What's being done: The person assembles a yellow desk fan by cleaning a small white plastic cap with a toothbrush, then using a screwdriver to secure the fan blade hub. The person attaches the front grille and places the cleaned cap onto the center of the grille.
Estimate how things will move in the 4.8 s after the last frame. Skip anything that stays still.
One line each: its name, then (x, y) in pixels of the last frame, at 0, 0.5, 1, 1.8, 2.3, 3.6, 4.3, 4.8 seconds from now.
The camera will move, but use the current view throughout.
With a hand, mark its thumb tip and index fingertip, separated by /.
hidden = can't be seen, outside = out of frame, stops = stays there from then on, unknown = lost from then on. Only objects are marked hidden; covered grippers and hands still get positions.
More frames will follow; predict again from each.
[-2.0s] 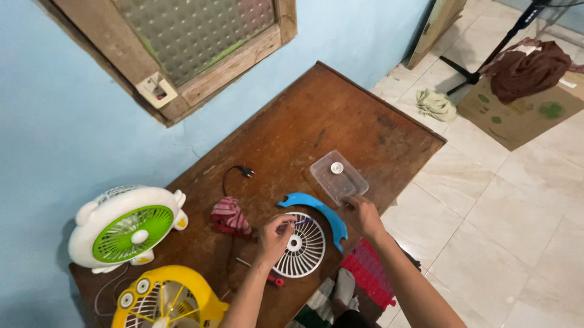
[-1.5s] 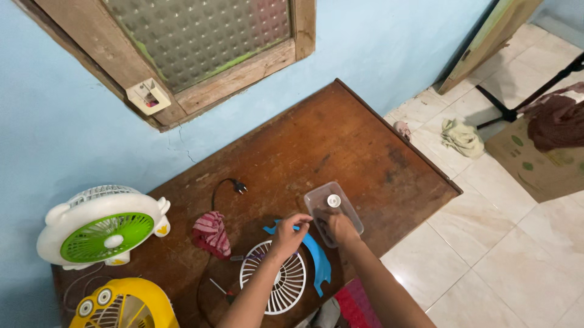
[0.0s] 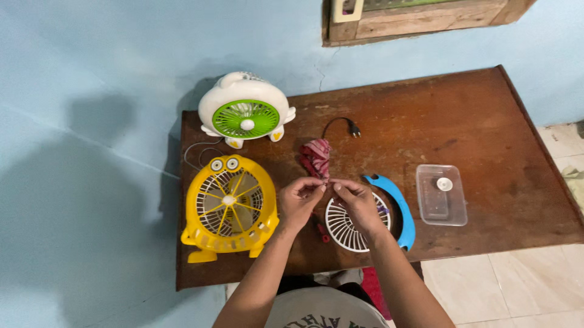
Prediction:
red and black screwdriver: (320, 228) (309, 212) (286, 223) (289, 232) (296, 237) (228, 183) (207, 183) (205, 181)
small metal screw: (328, 182) hidden hidden (255, 211) (262, 228) hidden hidden hidden
left hand: (323, 187)/(321, 181) (254, 190)/(256, 184) (241, 206)/(242, 200) (246, 214)/(247, 207) (257, 230)/(256, 225) (221, 201)/(222, 193) (209, 190)/(213, 184) (210, 191)/(214, 186)
right hand: (336, 188)/(330, 184) (309, 218)/(312, 207) (294, 227)/(289, 214) (298, 236)/(290, 223) (309, 241)/(296, 231) (240, 177)/(252, 164) (213, 185)/(224, 170) (211, 186)/(221, 170)

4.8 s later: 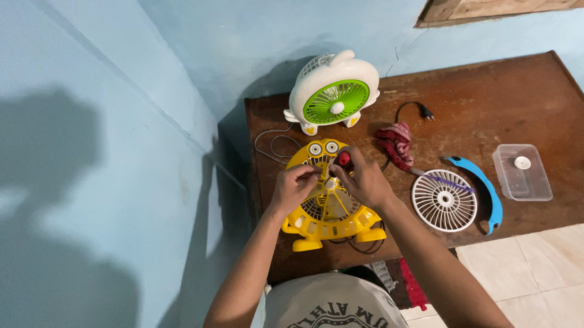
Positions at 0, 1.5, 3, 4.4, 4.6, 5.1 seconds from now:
red and black screwdriver: (339, 162) (329, 170) (330, 175) stops
left hand: (316, 177)/(319, 171) (333, 183)/(331, 159) (335, 180)/(337, 167) (336, 182)/(338, 167) (332, 177)/(340, 163) (333, 181)/(342, 169)
right hand: (333, 168)/(342, 152) (328, 187)/(338, 163) (332, 187)/(334, 181) stops

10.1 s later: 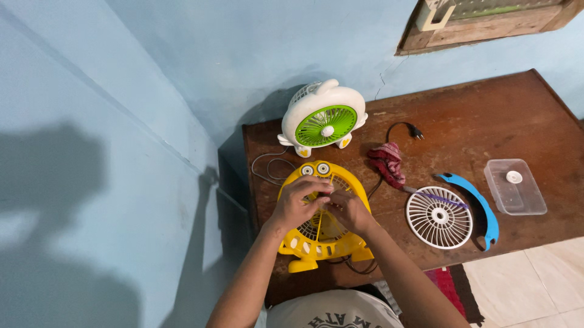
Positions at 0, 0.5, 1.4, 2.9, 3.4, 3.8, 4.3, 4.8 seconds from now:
red and black screwdriver: (322, 196) (320, 194) (324, 196) (320, 196) (338, 189) (405, 217) (453, 193) (467, 177)
left hand: (328, 199)/(330, 188) (326, 195)/(324, 186) (329, 205)/(323, 196) (326, 201)/(322, 190) (324, 193)/(305, 185) (397, 227)/(398, 215) (453, 200)/(454, 190) (469, 182)/(469, 176)
right hand: (328, 209)/(326, 200) (328, 209)/(324, 202) (327, 209)/(325, 199) (328, 211)/(329, 205) (350, 209)/(345, 195) (411, 218)/(406, 211) (501, 219)/(496, 213) (475, 210)/(472, 204)

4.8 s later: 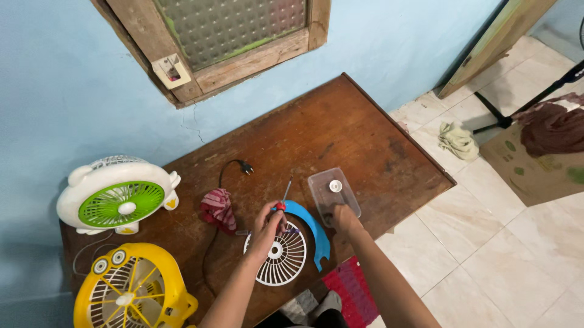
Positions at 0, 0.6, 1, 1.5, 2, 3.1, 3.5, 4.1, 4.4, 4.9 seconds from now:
red and black screwdriver: (280, 207) (300, 192) (307, 201) (315, 214) (311, 230) (211, 293) (189, 287) (166, 253) (145, 266) (130, 279)
small metal screw: hidden hidden (346, 189) (347, 196) (342, 210) (196, 255) (162, 278) (130, 270) hidden hidden
left hand: (281, 212)/(283, 204) (298, 198)/(302, 191) (309, 205)/(312, 196) (318, 218)/(319, 206) (313, 235)/(317, 222) (205, 303)/(205, 290) (168, 315)/(161, 300) (125, 295)/(125, 287) (133, 289)/(134, 283) (137, 289)/(139, 285)
right hand: (331, 219)/(329, 213) (329, 210)/(327, 202) (351, 192)/(349, 188) (355, 196)/(354, 194) (357, 212)/(349, 208) (225, 307)/(218, 283) (223, 279)/(217, 277) (185, 236)/(180, 237) (146, 258)/(151, 250) (126, 277)/(134, 264)

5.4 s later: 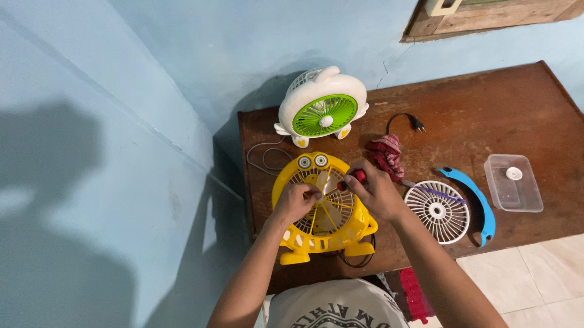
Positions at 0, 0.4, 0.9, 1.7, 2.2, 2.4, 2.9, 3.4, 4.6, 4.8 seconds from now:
red and black screwdriver: (348, 182) (343, 182) (329, 177) (328, 183) (327, 187) stops
left hand: (319, 195)/(318, 193) (318, 196)/(318, 192) (330, 193)/(327, 182) (326, 190)/(327, 179) (323, 193)/(327, 183) (322, 193)/(325, 183) (321, 193)/(324, 183) (318, 194)/(319, 189) stops
right hand: (348, 179)/(352, 172) (335, 185)/(339, 175) (314, 178)/(333, 170) (323, 191)/(317, 176) (319, 195)/(324, 176) (323, 195)/(319, 181) (312, 195)/(322, 177) (314, 187)/(323, 175) (317, 191)/(327, 181) (323, 197)/(329, 184)

